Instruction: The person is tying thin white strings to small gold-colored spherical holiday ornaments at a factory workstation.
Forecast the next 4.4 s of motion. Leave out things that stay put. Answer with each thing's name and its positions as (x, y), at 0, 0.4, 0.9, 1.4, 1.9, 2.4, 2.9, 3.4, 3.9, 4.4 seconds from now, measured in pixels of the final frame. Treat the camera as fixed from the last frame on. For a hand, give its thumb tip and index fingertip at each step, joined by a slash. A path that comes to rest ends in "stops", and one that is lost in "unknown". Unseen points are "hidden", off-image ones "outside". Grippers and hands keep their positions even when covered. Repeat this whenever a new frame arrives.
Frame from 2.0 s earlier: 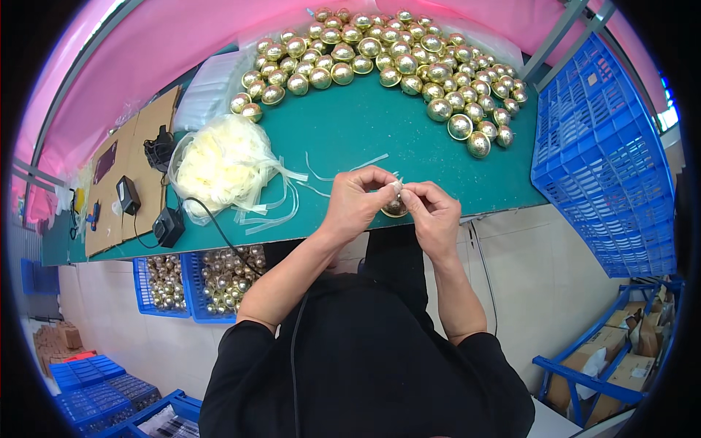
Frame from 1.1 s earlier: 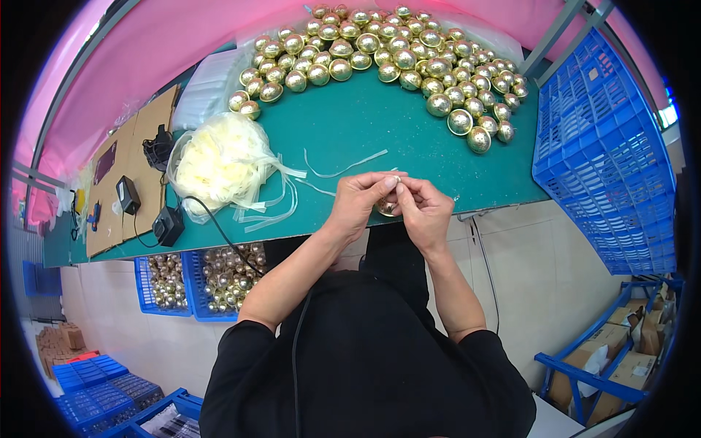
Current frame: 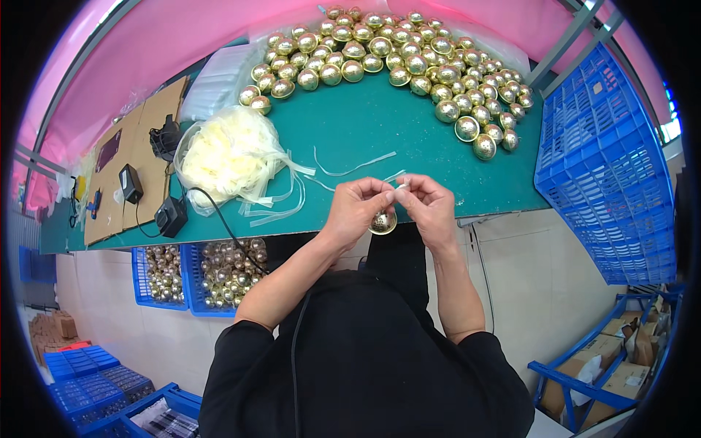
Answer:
gold ball ornament: (382, 221) (364, 232) (317, 252) hidden hidden hidden hidden hidden hidden hidden
gold ball ornament: (484, 148) (484, 148) (484, 148) (484, 148) (484, 148) (484, 148) (484, 148) (484, 148) (485, 146) (434, 181)
thin white ribbon: (399, 189) (378, 201) (324, 218) (192, 250) hidden hidden hidden hidden hidden hidden
thin white ribbon: (350, 171) (350, 171) (350, 171) (321, 157) (336, 193) (342, 198) (351, 191) (422, 195) (463, 210) (454, 187)
left hand: (401, 193)/(403, 194) (382, 202)/(382, 205) (322, 228)/(324, 228) (189, 242)/(187, 237) (323, 187)/(324, 179) (337, 188)/(342, 193) (355, 182)/(354, 198) (428, 169)/(421, 173) (491, 161)/(502, 140) (446, 197)/(447, 168)
right hand: (409, 188)/(407, 180) (394, 191)/(394, 192) (347, 197)/(344, 204) (331, 153)/(337, 152) (345, 185)/(347, 190) (359, 197)/(360, 203) (366, 194)/(364, 189) (441, 186)/(442, 186) (483, 210)/(481, 210) (470, 190)/(469, 190)

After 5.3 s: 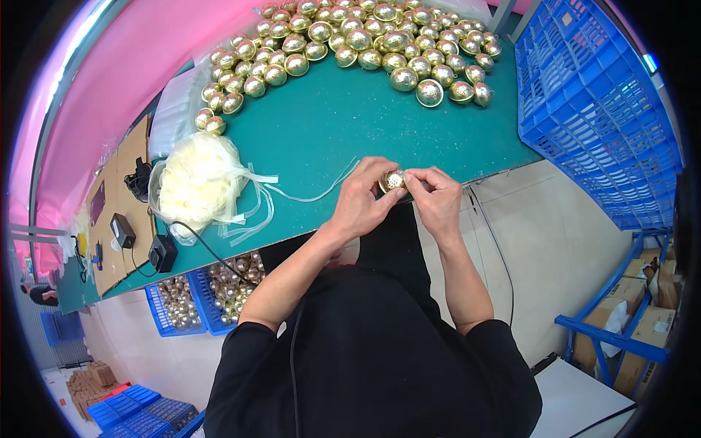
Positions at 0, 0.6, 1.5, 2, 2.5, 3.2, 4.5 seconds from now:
gold ball ornament: (393, 183) (392, 190) (365, 179) (364, 186) (363, 186) (369, 186) (440, 227)
thin white ribbon: (402, 175) (393, 173) (375, 182) (365, 166) (362, 172) (368, 161) (400, 195)
left hand: (409, 192)/(404, 167) (398, 174)/(398, 173) (363, 142)/(367, 146) (375, 167)/(376, 145) (369, 160)/(369, 142) (373, 163)/(368, 136) (393, 185)/(399, 178)
right hand: (420, 176)/(419, 174) (411, 179)/(410, 172) (382, 178)/(371, 175) (372, 169)/(371, 183) (372, 176)/(373, 191) (385, 155)/(382, 146) (407, 180)/(403, 176)

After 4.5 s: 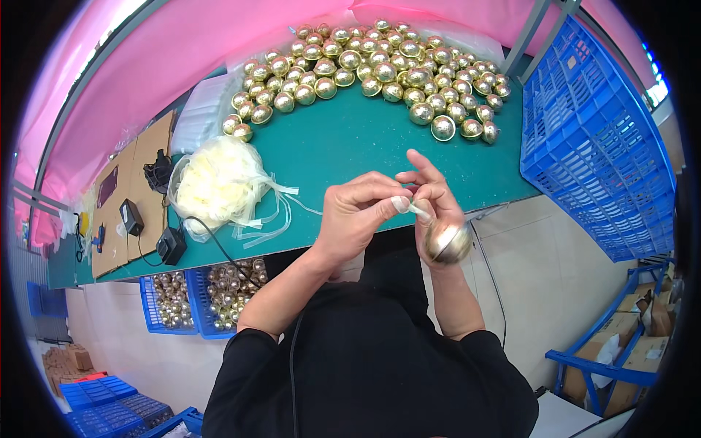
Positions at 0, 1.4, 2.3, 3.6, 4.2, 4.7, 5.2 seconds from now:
gold ball ornament: (448, 242) (382, 207) (381, 221) (362, 238) (294, 257) (198, 287) hidden
thin white ribbon: (416, 210) (390, 187) (391, 191) (377, 204) (286, 240) (194, 273) hidden
thin white ribbon: (314, 211) (314, 211) (314, 211) (314, 211) (314, 211) (307, 211) (309, 195)
thin white ribbon: hidden hidden hidden hidden (308, 218) (298, 209) (299, 196)
left hand: (412, 201)/(417, 196) (393, 184)/(401, 183) (396, 195)/(397, 195) (375, 210)/(377, 211) (288, 241)/(291, 238) (189, 272)/(187, 268) (312, 202)/(314, 196)
right hand: (424, 198)/(419, 195) (401, 189)/(398, 187) (412, 185)/(408, 178) (389, 200)/(384, 192) (343, 213)/(341, 212) (321, 207)/(324, 202) (332, 198)/(334, 197)

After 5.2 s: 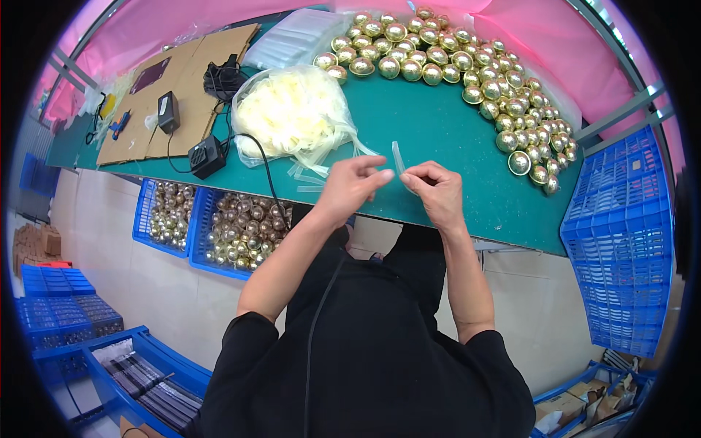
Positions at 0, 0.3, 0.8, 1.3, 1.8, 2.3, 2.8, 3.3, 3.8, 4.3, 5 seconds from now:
gold ball ornament: (519, 163) (519, 163) (519, 163) (519, 163) (519, 163) (519, 163) (516, 178) (468, 198) (474, 206) (471, 202) (462, 199)
thin white ribbon: (400, 162) (423, 167) (493, 184) (465, 191) (469, 185) (498, 205) (507, 220) (504, 215) (493, 202) (488, 202) (490, 185)
thin white ribbon: (396, 160) (404, 175) (402, 162) stops
left hand: (395, 171)/(394, 165) (412, 164)/(411, 169) (399, 142)/(388, 127) (462, 174)/(457, 178) (470, 182)/(463, 189) (513, 170)/(512, 158) (518, 195)/(528, 179) (480, 212)/(483, 189) (484, 214)/(488, 197) (485, 172)/(484, 177) (492, 177)/(490, 180)
right hand: (414, 175)/(415, 175) (435, 177)/(435, 178) (500, 189)/(495, 191) (470, 201)/(467, 203) (473, 193)/(474, 191) (506, 206)/(504, 207) (520, 221)/(517, 222) (491, 206)/(490, 205) (494, 208)/(495, 204) (491, 217)/(489, 209) (479, 194)/(471, 195)

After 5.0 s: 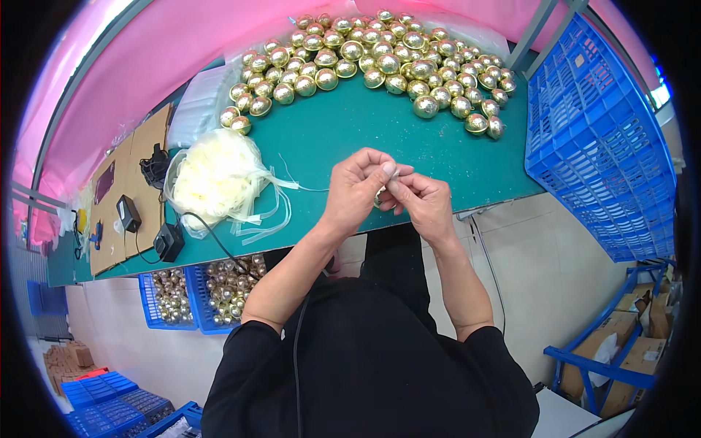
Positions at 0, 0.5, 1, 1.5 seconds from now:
left hand: (399, 163)/(402, 166) (400, 175)/(400, 162) (399, 174)/(398, 157) (406, 178)/(401, 148)
right hand: (399, 184)/(393, 188) (399, 183)/(395, 195) (399, 193)/(397, 197) (412, 172)/(412, 165)

